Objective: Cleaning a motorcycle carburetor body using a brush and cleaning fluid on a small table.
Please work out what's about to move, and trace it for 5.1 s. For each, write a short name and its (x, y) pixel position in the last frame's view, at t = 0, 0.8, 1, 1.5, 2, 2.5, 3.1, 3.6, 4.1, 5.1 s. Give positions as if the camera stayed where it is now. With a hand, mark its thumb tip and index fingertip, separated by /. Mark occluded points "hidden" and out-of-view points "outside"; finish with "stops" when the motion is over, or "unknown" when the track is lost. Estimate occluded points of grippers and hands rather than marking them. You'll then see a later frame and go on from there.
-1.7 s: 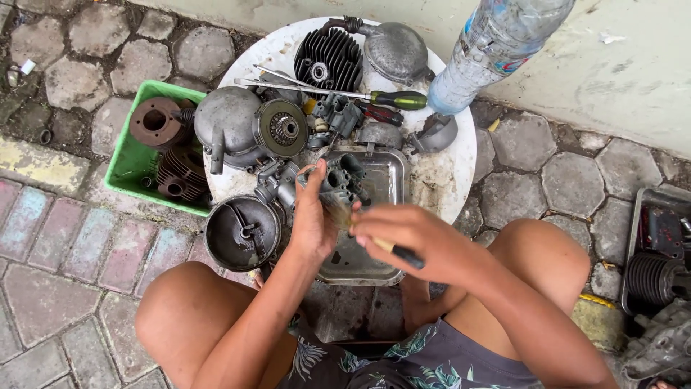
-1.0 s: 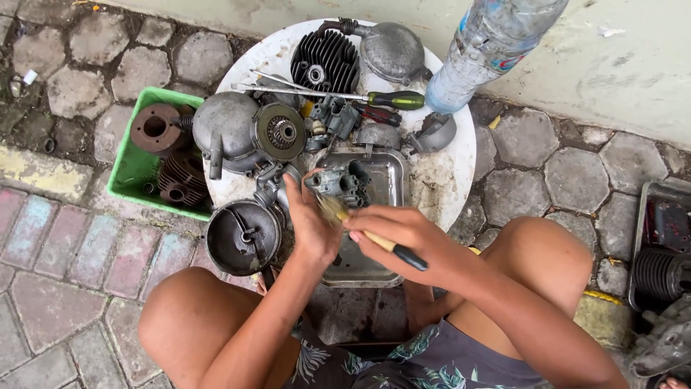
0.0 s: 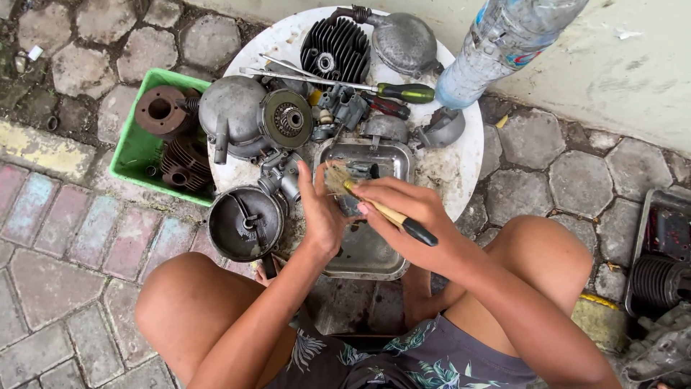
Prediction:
wooden paintbrush with black handle tip: (380, 207) (386, 226) (385, 225) (440, 158) (398, 162) (404, 144) stops
grey metal carburetor body: (350, 178) (341, 174) (344, 175) (341, 178) (327, 183) (335, 190) (339, 208) (344, 198) (361, 186) (348, 163)
left hand: (294, 164)/(331, 160) (286, 166)/(324, 166) (288, 156)/(330, 154) (309, 148)/(331, 157) (298, 151)/(326, 159) (314, 160)/(337, 171) (319, 158)/(352, 181) (304, 160)/(339, 168) (341, 157)/(334, 169) (341, 172)/(334, 161)
right hand: (367, 204)/(348, 198) (376, 235)/(359, 236) (377, 239)/(364, 241) (427, 163)/(432, 157) (416, 147)/(429, 146) (358, 195)/(368, 140) (343, 240)/(333, 194) (340, 230)/(340, 185) (349, 189)/(359, 179) (345, 169)/(358, 165)

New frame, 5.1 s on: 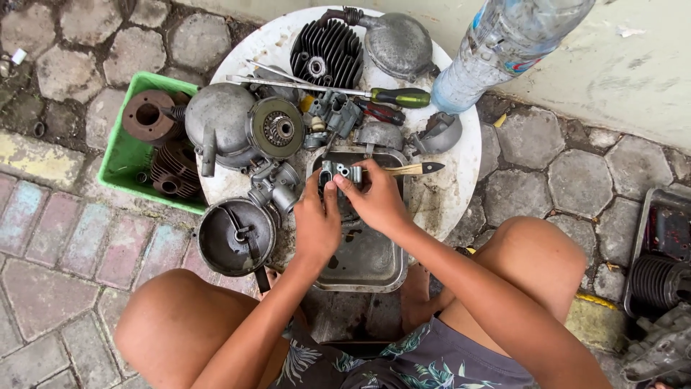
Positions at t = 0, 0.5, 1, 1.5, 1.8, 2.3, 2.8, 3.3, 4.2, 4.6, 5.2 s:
wooden paintbrush with black handle tip: (397, 171) (397, 171) (397, 171) (397, 171) (397, 171) (397, 171) (397, 171) (397, 171) (397, 171) (403, 171) (419, 170)
small metal carburetor fitting: hidden hidden hidden (347, 221) (358, 203) (369, 215) (358, 221) (354, 209) (369, 207) (341, 215) (335, 206)
left hand: (334, 185)/(327, 173) (346, 192)/(330, 174) (334, 206)/(325, 200) (341, 227)/(344, 223) (352, 214)/(353, 215) (356, 220)/(363, 236) (346, 215)/(356, 233) (339, 211)/(354, 225) (365, 216)/(366, 214) (337, 195)/(341, 201) (343, 198)/(348, 206)
right hand: (338, 181)/(352, 175) (359, 180)/(367, 157) (362, 231)/(362, 225) (359, 230)/(360, 232) (372, 213)/(362, 200) (368, 222)/(356, 198) (370, 217)/(356, 215) (369, 212)/(353, 201) (378, 190)/(367, 198) (408, 178)/(421, 153) (421, 155)/(429, 156)

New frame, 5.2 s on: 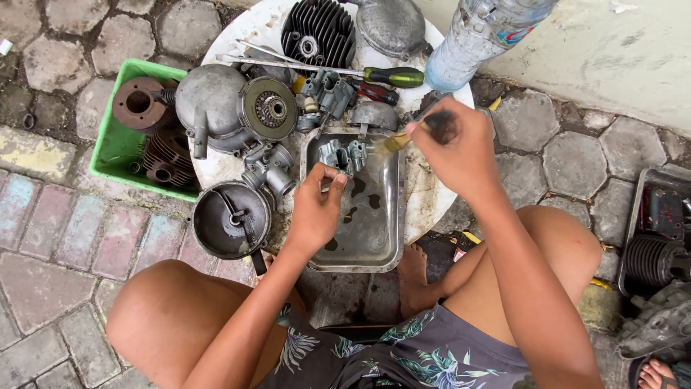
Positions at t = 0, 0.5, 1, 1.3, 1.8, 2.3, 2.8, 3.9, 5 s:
wooden paintbrush with black handle tip: (410, 135) (403, 146) (416, 155) (414, 138) (415, 153) (409, 147) (381, 182) (410, 155) (428, 130)
small metal carburetor fitting: (329, 184) (327, 182) (334, 171) (334, 169) (332, 172) (335, 175) (331, 189) (338, 181) (342, 175)
left hand: (337, 176)/(342, 183) (324, 172)/(332, 175) (323, 171)/(328, 178) (320, 176)/(330, 177) (321, 170)/(329, 171) (328, 171)/(333, 173) (330, 174)/(343, 166) (333, 175)/(343, 172) (322, 176)/(335, 168)
right hand: (414, 129)/(422, 129) (412, 145)/(408, 145) (431, 141)/(426, 144) (442, 132)/(435, 136) (424, 136)/(417, 139) (422, 144)/(416, 142) (389, 194)/(383, 189) (423, 152)/(420, 148) (459, 110)/(451, 112)

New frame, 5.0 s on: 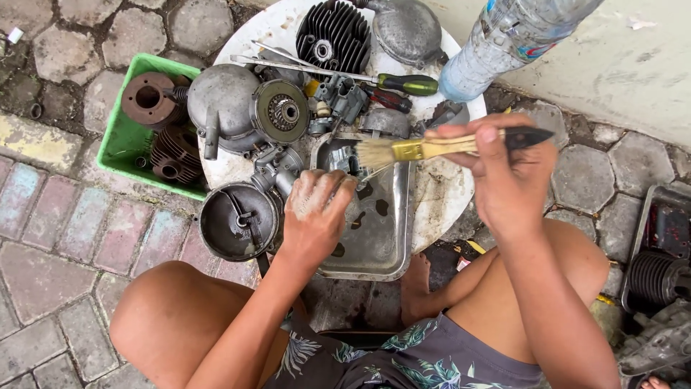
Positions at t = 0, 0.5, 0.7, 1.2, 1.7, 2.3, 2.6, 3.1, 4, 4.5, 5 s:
wooden paintbrush with black handle tip: (448, 146) hidden (452, 161) (440, 166) (452, 161) (456, 154) (431, 160) (428, 166) stops
grey metal carburetor body: (345, 159) (345, 159) (345, 159) (345, 159) (345, 159) (345, 159) (345, 159) (345, 159) (366, 166) (367, 165) (359, 168)
small metal carburetor fitting: (354, 184) (363, 192) (363, 190) (364, 200) (352, 178) (322, 170) (330, 176) (339, 187) (406, 154) (391, 149) (382, 152)
left hand: (334, 185)/(348, 177) (356, 190)/(365, 196) (361, 195)/(367, 198) (361, 210)/(368, 216) (340, 181)/(350, 178) (321, 167)/(324, 165) (330, 170)/(336, 172) (337, 174)/(344, 175) (363, 203)/(345, 141) (374, 191)/(348, 140) (367, 188)/(348, 151)
right hand: (482, 128)/(473, 129) (463, 133)/(452, 140) (451, 143)/(448, 150) (449, 141)/(445, 150) (458, 136)/(456, 142) (448, 140)/(456, 131) (426, 143)/(439, 131) (410, 153)/(433, 120) (399, 151)/(396, 157) (385, 150)/(383, 150) (381, 157)/(377, 151)

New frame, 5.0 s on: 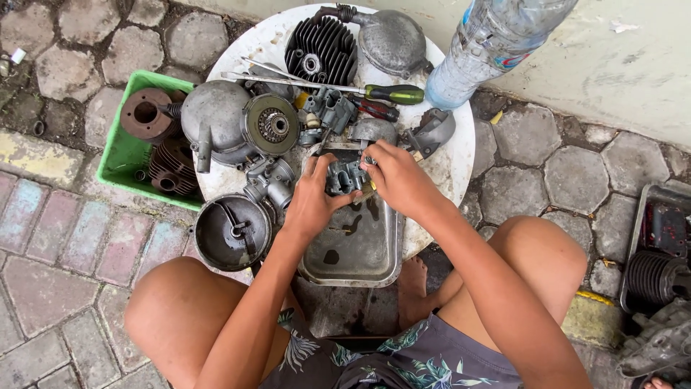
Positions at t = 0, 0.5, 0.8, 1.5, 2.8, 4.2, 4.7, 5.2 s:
right hand: (368, 166)/(364, 160) (352, 181)/(348, 155) (357, 173)/(352, 162) (356, 176)/(352, 165) (366, 167)/(369, 175) (367, 171)/(360, 154) (368, 169)/(368, 171) (363, 169)/(364, 168)

